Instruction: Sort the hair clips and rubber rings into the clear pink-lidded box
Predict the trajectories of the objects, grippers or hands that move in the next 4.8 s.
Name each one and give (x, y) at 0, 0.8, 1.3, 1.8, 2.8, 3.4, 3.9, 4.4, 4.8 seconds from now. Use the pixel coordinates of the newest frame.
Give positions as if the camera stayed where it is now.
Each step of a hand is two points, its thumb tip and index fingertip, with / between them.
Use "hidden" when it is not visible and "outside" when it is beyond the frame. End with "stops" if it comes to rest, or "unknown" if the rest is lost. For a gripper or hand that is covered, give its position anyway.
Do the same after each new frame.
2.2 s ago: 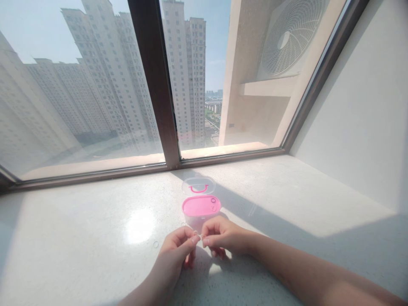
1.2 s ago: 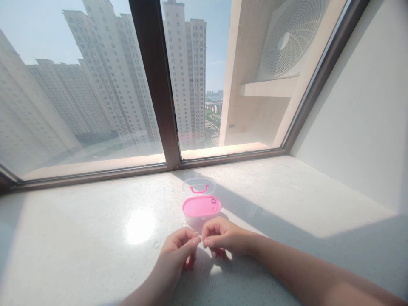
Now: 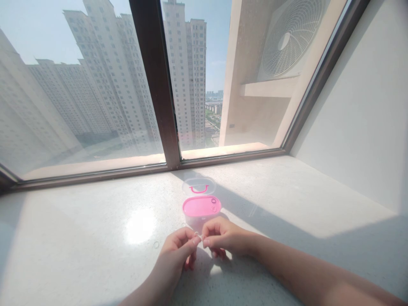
left hand: (200, 237)/(196, 249) (200, 236)/(196, 247) (199, 237)/(196, 248) (199, 237)/(195, 247) (199, 237)/(195, 249) (199, 241)/(197, 254) (201, 245)/(195, 262) (202, 244)/(199, 255) (200, 246)/(199, 246)

